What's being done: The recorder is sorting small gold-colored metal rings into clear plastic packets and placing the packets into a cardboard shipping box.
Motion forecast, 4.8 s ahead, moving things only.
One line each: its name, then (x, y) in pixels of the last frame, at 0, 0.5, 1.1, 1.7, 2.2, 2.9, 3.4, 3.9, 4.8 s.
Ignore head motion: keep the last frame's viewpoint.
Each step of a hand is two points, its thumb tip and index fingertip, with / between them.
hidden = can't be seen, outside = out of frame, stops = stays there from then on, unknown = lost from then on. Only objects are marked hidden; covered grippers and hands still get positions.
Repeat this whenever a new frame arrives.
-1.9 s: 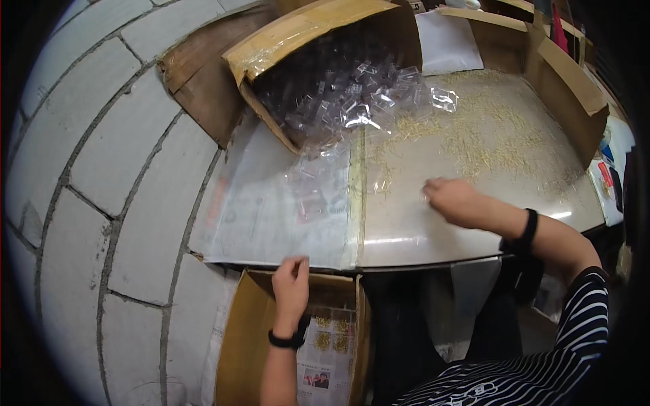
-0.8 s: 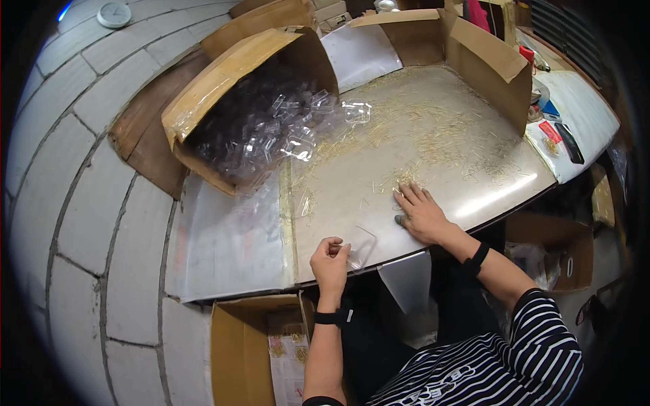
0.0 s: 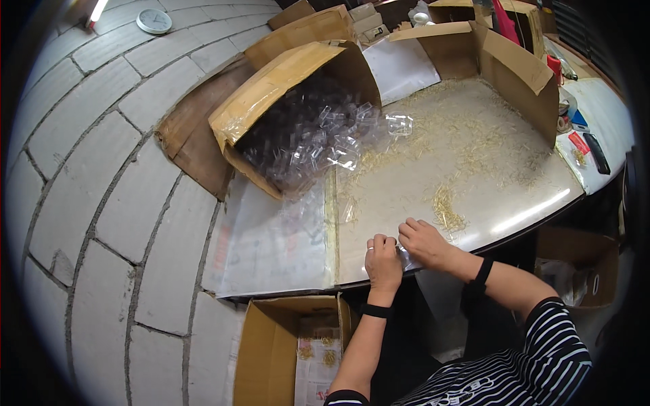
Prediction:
clear plastic packet: (404, 256) (376, 229) (359, 212) (406, 321) (446, 329) (450, 324) (440, 336) (432, 339) (426, 339)
small pile of gold rings: (446, 208) (446, 208) (446, 208) (442, 202) (445, 223) (448, 325) hidden hidden hidden
left hand: (395, 246)/(393, 242) (380, 230)/(376, 224) (357, 219)/(350, 217) (387, 316)/(399, 311) (430, 312)/(442, 311) (434, 310)/(449, 310) (429, 319)/(443, 321) (421, 329)/(433, 323) (417, 322)/(427, 318)
right hand: (407, 244)/(407, 241) (391, 234)/(384, 225) (380, 212)/(379, 206) (435, 223)/(440, 203) (448, 214)/(446, 197) (477, 302)/(465, 291) (452, 338)/(437, 327) (457, 315)/(451, 306) (444, 343)/(427, 327)

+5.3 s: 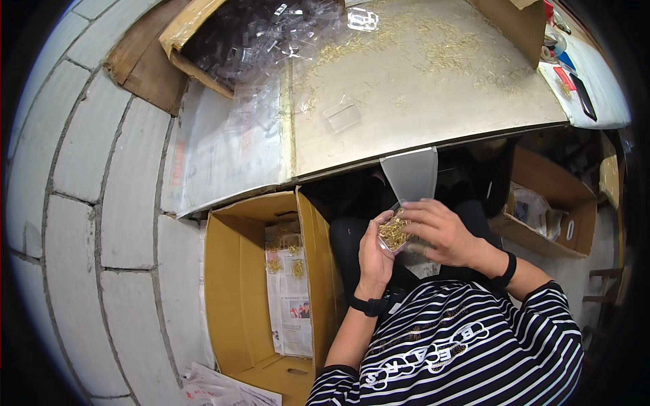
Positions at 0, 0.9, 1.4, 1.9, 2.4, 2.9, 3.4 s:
clear plastic packet: (394, 233) (394, 232) (384, 244) (404, 242) (423, 231) (413, 243) (405, 232)
left hand: (371, 221)/(390, 212) (374, 220)/(386, 211) (372, 237)/(374, 232) (387, 225)/(401, 228) (408, 215)/(420, 215) (402, 225)/(412, 226) (385, 217)/(398, 213)
right hand: (410, 248)/(405, 227) (405, 254)/(387, 230) (402, 150)/(387, 128) (414, 131)/(395, 119) (430, 198)/(418, 183) (436, 238)/(425, 217) (433, 225)/(420, 204)

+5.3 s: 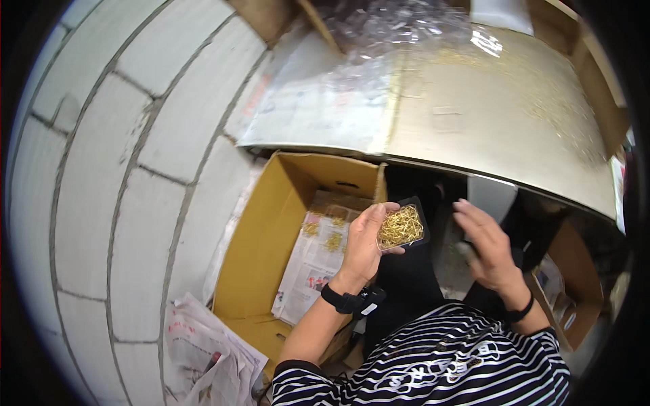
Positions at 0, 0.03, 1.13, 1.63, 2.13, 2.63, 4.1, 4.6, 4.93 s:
clear plastic packet: (401, 226) (384, 226) (337, 264) (329, 258) stops
clear plastic packet: (447, 120) (447, 120) (447, 120) (447, 120) (448, 125) (438, 222) (459, 258) (465, 254) (469, 254)
left hand: (381, 207)/(397, 208) (367, 205)/(386, 205) (352, 270)/(337, 262) (326, 244)/(320, 240) (436, 123)/(419, 113) (421, 217)/(422, 205) (455, 243)/(459, 245) (457, 237)/(465, 241) (460, 230)/(470, 233)
right hand: (462, 248)/(456, 216) (470, 241)/(463, 211) (461, 253)/(450, 238) (527, 185)/(523, 165) (513, 127)/(515, 109) (485, 135)/(491, 115) (492, 125)/(493, 106) (489, 144)/(489, 124) (483, 203)/(480, 183)

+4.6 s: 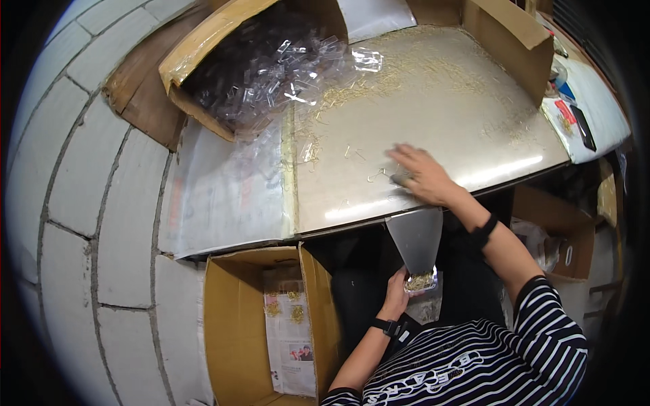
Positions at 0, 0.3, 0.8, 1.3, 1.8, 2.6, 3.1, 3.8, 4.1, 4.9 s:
clear plastic packet: (420, 280) (424, 280) (416, 292) (412, 292) (412, 286) (415, 290) (393, 286) (261, 317) (299, 334) (303, 333)
left hand: (407, 268)/(417, 266) (406, 261)/(419, 258) (408, 277)/(418, 276) (399, 275)/(407, 272) (392, 278)/(403, 268) (397, 277)/(408, 274) (374, 274)/(383, 271) (247, 316)/(255, 310) (288, 336)/(291, 333) (304, 330)/(295, 328)
right hand: (398, 177)/(392, 155) (412, 238)/(401, 222) (436, 291)/(421, 277) (427, 295)/(411, 277) (421, 306)/(418, 268) (425, 303)/(419, 270) (440, 283)/(431, 267) (448, 271)/(432, 259) (429, 278)/(411, 270) (431, 286)/(418, 278)

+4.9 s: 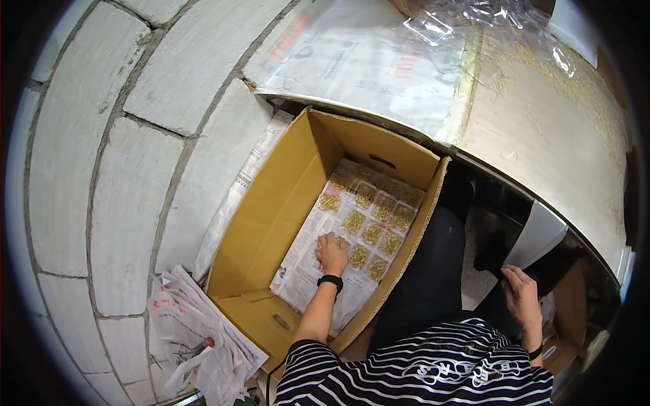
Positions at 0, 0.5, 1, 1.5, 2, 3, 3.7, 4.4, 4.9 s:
left hand: (343, 241)/(334, 234) (351, 238)/(349, 235) (346, 237)/(344, 235) (345, 240)/(343, 238) (347, 238)/(345, 235) (343, 226)/(343, 225) (343, 226)/(341, 228) stops
right hand: (507, 286)/(505, 271) (497, 288)/(496, 274) (497, 290)/(495, 276) (495, 288)/(493, 275) (492, 288)/(490, 276) (493, 291)/(487, 276) unknown

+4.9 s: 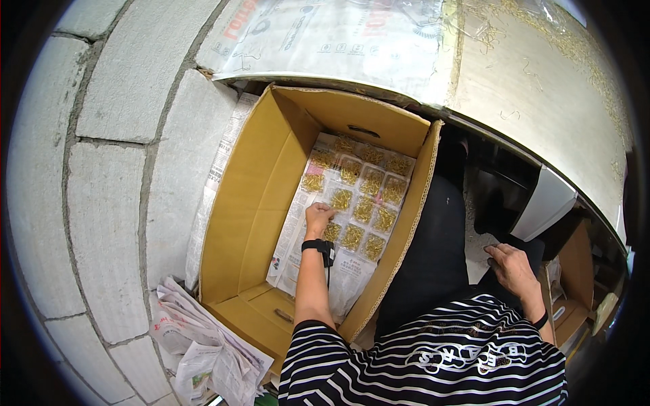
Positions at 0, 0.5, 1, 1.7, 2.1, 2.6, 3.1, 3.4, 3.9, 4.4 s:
clear packet of gold rings: (341, 200) (343, 202) (341, 204) (376, 202) (525, 222) (533, 245) (513, 254) stops
left hand: (335, 209)/(331, 209) (342, 189)/(330, 199) (329, 199)/(329, 202) (354, 188)/(355, 187) (519, 198)/(523, 198) (531, 247)/(523, 215) (510, 263)/(505, 226) (510, 248)/(513, 236) (511, 242)/(515, 237) (515, 248)/(514, 236)
right hand: (494, 263)/(490, 250) (494, 263)/(489, 250) (492, 262)/(489, 249) (485, 237)/(477, 205) (543, 221)/(537, 197) (544, 259)/(545, 226) (530, 256)/(524, 237) (527, 254)/(521, 237) (528, 245)/(520, 235) (527, 247)/(522, 237)

